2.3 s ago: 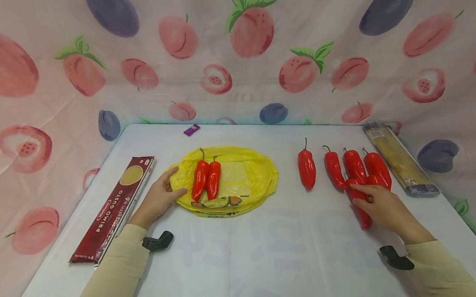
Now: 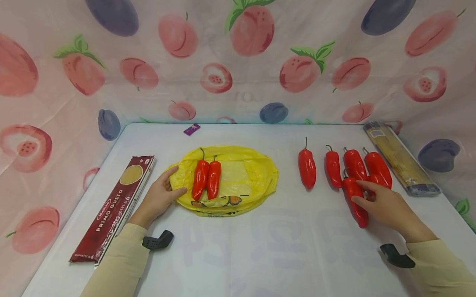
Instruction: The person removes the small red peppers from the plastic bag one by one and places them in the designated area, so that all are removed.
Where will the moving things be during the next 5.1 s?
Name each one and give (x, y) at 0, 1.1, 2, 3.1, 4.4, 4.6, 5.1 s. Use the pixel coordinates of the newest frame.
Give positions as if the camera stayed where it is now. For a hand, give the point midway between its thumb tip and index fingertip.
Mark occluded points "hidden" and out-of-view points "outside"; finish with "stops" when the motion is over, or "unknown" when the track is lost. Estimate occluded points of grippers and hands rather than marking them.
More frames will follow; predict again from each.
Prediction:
right hand: (356, 193) (356, 185) (285, 169) (214, 176) (211, 177) (211, 176) (219, 175)

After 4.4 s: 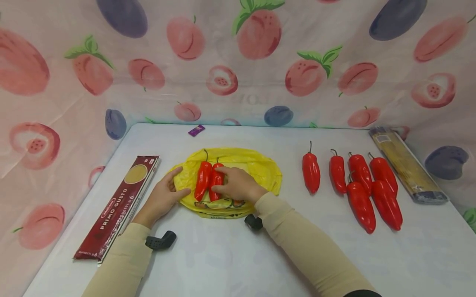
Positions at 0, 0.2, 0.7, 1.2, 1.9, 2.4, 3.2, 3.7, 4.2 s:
red pepper: (216, 181) (217, 182) (225, 179) (230, 178) (233, 177) (243, 168) (284, 170) (314, 178) (332, 189)
right hand: (215, 178) (214, 178) (222, 176) (231, 174) (232, 176) (241, 169) (283, 170) (313, 178) (331, 188)

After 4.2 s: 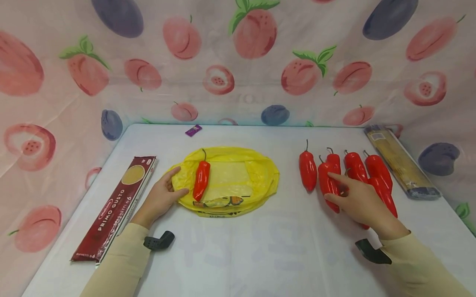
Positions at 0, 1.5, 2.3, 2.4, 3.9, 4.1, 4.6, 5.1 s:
red pepper: (329, 186) (327, 198) stops
right hand: (327, 186) (324, 198) (327, 196) (327, 196) (255, 178) (238, 178) (211, 178) (202, 178)

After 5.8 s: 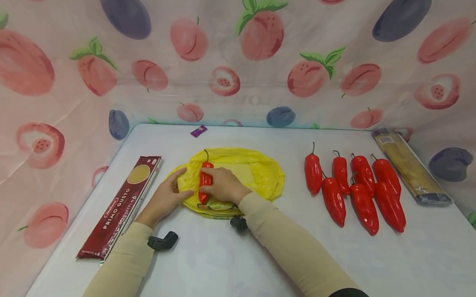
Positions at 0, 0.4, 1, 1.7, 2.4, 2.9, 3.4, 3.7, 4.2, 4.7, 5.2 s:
red pepper: (205, 182) (211, 182) (223, 179) (232, 168) (255, 165) (271, 167) (287, 170) (295, 176) (301, 182) (300, 197) (300, 203)
right hand: (202, 179) (207, 180) (219, 179) (228, 167) (251, 164) (267, 167) (283, 170) (292, 175) (298, 182) (296, 196) (297, 203)

